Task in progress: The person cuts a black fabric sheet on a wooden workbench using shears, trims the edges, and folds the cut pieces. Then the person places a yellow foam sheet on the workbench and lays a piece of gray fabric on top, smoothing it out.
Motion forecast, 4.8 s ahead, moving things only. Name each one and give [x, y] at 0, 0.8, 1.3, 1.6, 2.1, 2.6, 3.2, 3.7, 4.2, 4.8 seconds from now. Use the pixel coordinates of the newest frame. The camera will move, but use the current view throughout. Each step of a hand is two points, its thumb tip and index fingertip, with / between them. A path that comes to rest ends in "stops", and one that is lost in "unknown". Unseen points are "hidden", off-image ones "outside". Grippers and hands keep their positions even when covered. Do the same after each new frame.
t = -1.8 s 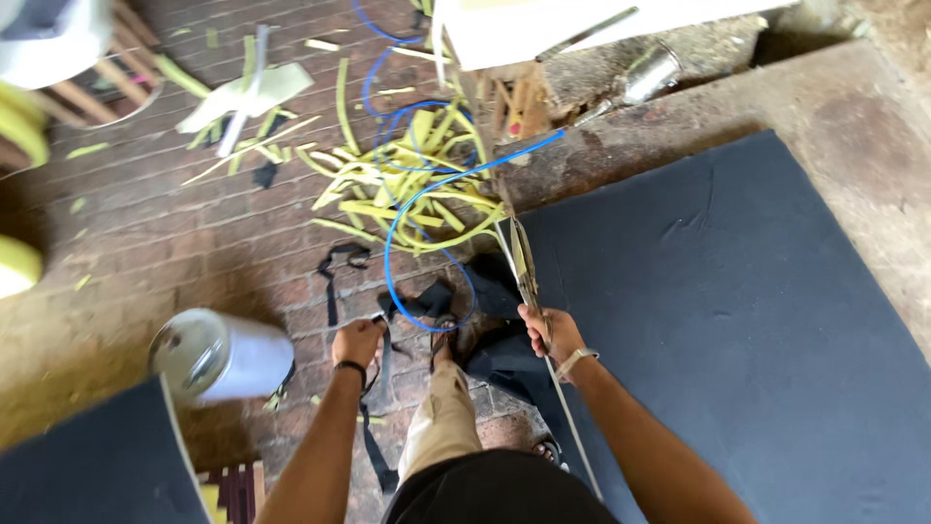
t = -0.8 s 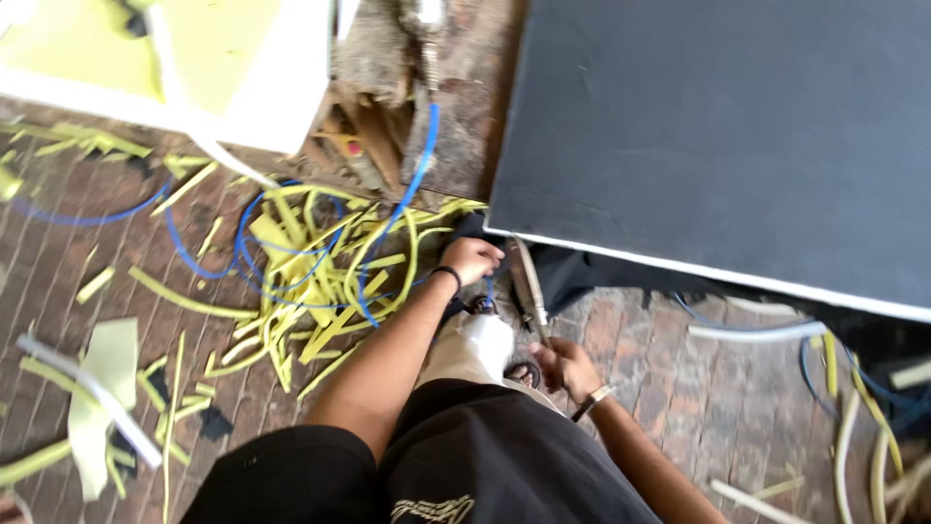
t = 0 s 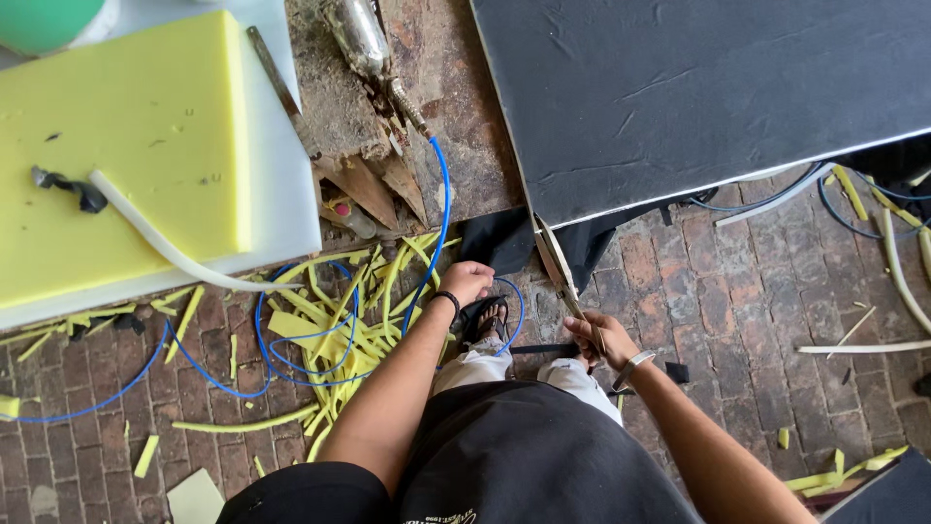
large metal shears: [567, 288] [560, 287] [557, 299] [558, 301] [522, 211] [463, 94] stops
black fabric-covered foam panel: [698, 73] [698, 73] [698, 73] [698, 73] [698, 73] [698, 73] [703, 21] [743, 22] [799, 5] [133, 8]
left hand: [489, 281]/[491, 276] [493, 285]/[496, 279] [498, 280]/[500, 274] [522, 250]/[519, 234] [496, 242]/[504, 249] [511, 252]/[510, 255] [529, 221]/[532, 219] [619, 162]/[592, 169] [575, 83]/[568, 113] outside
right hand: [567, 320]/[577, 335] [562, 313]/[572, 332] [558, 332]/[568, 344] [563, 336]/[574, 356] [523, 253]/[536, 268] [492, 183]/[495, 168] [709, 212]/[704, 211] [790, 154]/[767, 165] [880, 82]/[921, 40] outside

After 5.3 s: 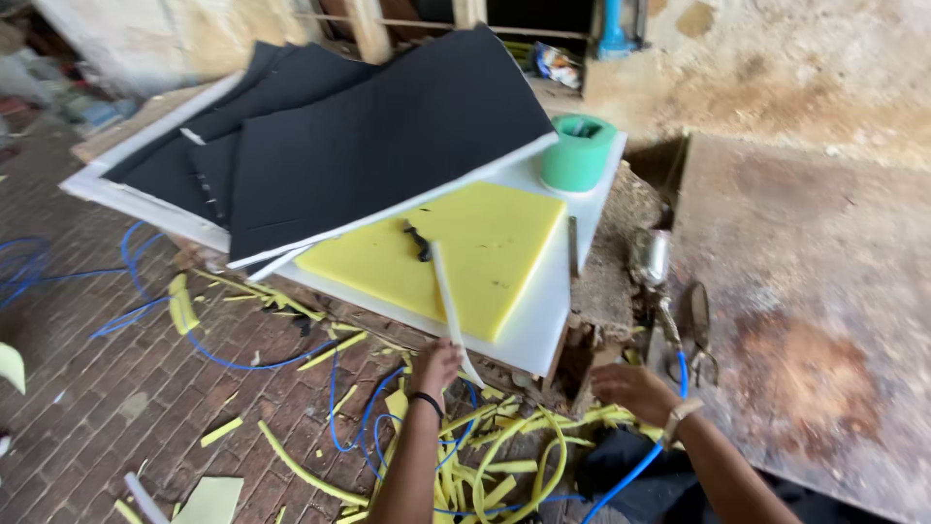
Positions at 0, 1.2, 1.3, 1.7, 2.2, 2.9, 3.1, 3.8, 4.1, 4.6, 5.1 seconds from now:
long black fabric offcut: [640, 473] [640, 473] [640, 473] [640, 473] [640, 473] outside outside outside outside outside outside
left hand: [456, 347]/[454, 338] outside outside outside outside outside outside outside outside outside outside
right hand: [602, 380]/[586, 369] outside outside outside outside outside outside outside outside outside outside

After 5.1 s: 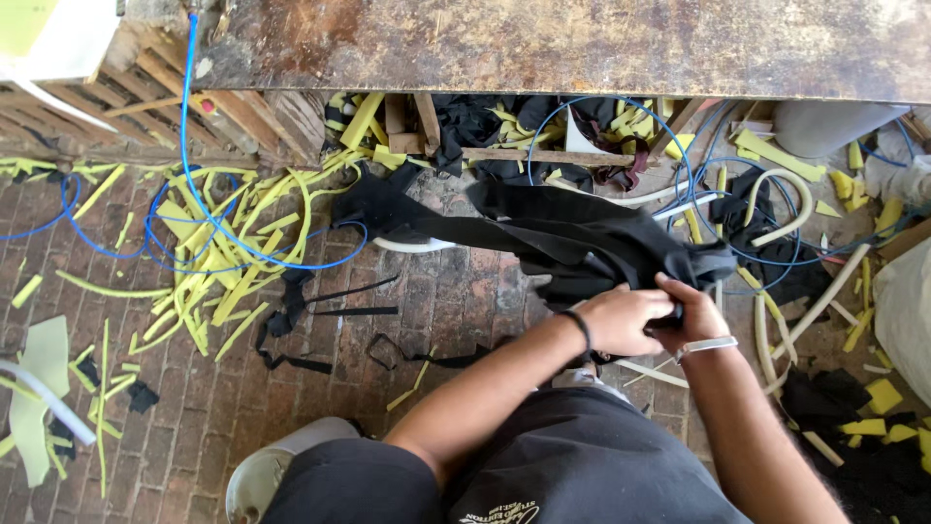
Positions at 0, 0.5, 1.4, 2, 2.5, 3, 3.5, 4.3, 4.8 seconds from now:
long black fabric offcut: [589, 247] [653, 275] [632, 241] [542, 225] [505, 216] [518, 179] [508, 172] [507, 218] [540, 199]
left hand: [662, 350]/[676, 314] [691, 247]/[697, 250] [631, 242]/[590, 203] [596, 258]/[538, 214] [542, 246]/[521, 237] [559, 226]/[516, 199] [571, 230]/[518, 215] [538, 250]/[487, 220] [531, 238]/[479, 218]
right hand: [668, 270]/[652, 272] [725, 279]/[699, 274] [674, 233]/[645, 227] [595, 237]/[578, 210] [564, 215]/[557, 189] [590, 190]/[565, 173] [598, 203]/[595, 178] [583, 223]/[573, 208] [625, 195]/[581, 195]

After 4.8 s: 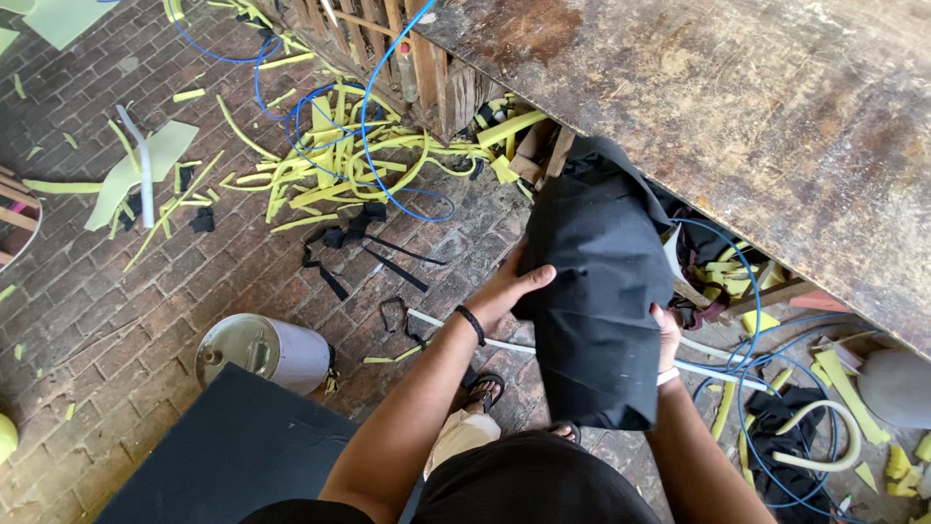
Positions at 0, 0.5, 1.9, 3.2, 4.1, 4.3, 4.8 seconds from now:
long black fabric offcut: [596, 284] [543, 287] [503, 216] [432, 221] [320, 191] [284, 232] [145, 274]
left hand: [550, 274]/[529, 239] [559, 272]/[519, 245] [465, 214]/[422, 199] [387, 192]/[370, 215] [309, 188]/[267, 180] [273, 194]/[250, 195] [214, 338]/[214, 347]
right hand: [651, 306]/[619, 284] [540, 330]/[570, 276] [519, 230]/[512, 222] [436, 182]/[425, 188] [294, 179]/[302, 188] [264, 187]/[274, 195] [129, 219]/[142, 248]

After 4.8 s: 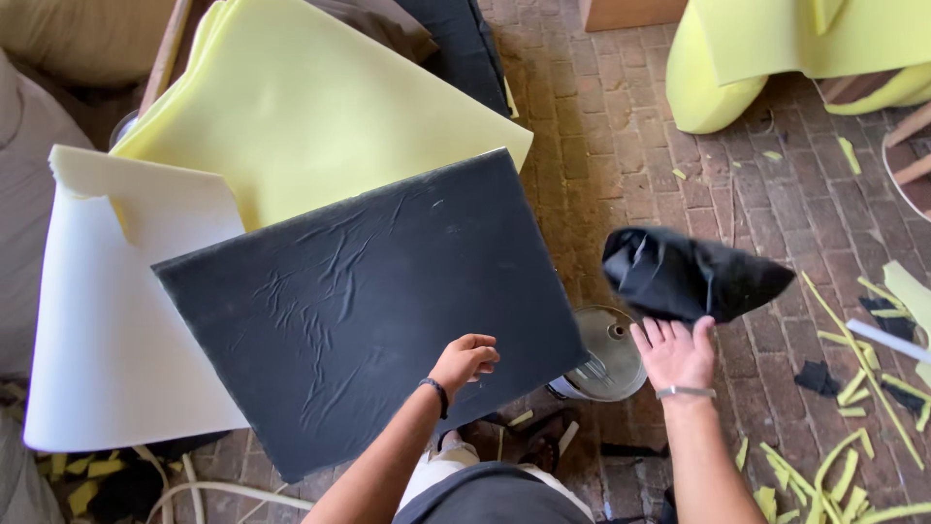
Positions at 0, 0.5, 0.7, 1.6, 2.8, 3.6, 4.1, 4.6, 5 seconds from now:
black fabric-covered foam panel: [378, 306] [378, 306] [378, 306] [419, 256] [462, 240] [601, 165] [815, 186] outside outside
long black fabric offcut: [687, 277] [669, 199] stops
left hand: [491, 351]/[494, 341] [389, 293]/[390, 291] [354, 299]/[345, 300] [301, 286]/[283, 290] [451, 212]/[434, 204] [732, 267]/[762, 246] [702, 284]/[742, 236] [723, 401]/[753, 374] [739, 386]/[756, 369]
right hand: [710, 321]/[666, 315] [540, 241]/[530, 251] [542, 234]/[534, 245] [560, 254]/[556, 260] [588, 302]/[591, 300] [707, 286]/[732, 283] [875, 297]/[869, 305] outside outside

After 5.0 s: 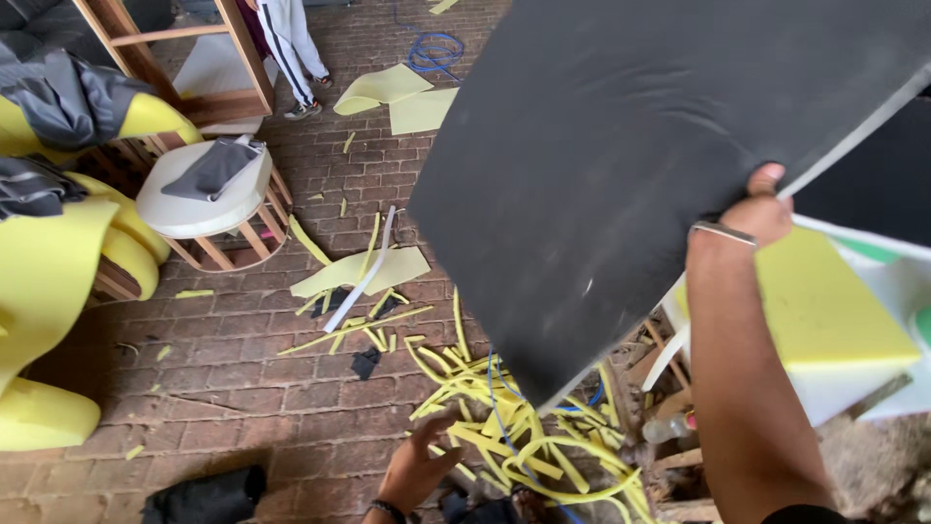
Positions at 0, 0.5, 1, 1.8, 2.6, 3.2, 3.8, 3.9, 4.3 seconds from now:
black fabric-covered foam panel: [640, 146] [699, 94] hidden hidden hidden hidden hidden hidden hidden
left hand: [459, 454]/[450, 420] [455, 430]/[439, 407] [433, 444]/[415, 419] outside outside outside outside outside outside
right hand: [784, 160]/[757, 161] [722, 177]/[712, 184] [457, 305]/[454, 314] [256, 492]/[261, 499] outside outside outside outside outside

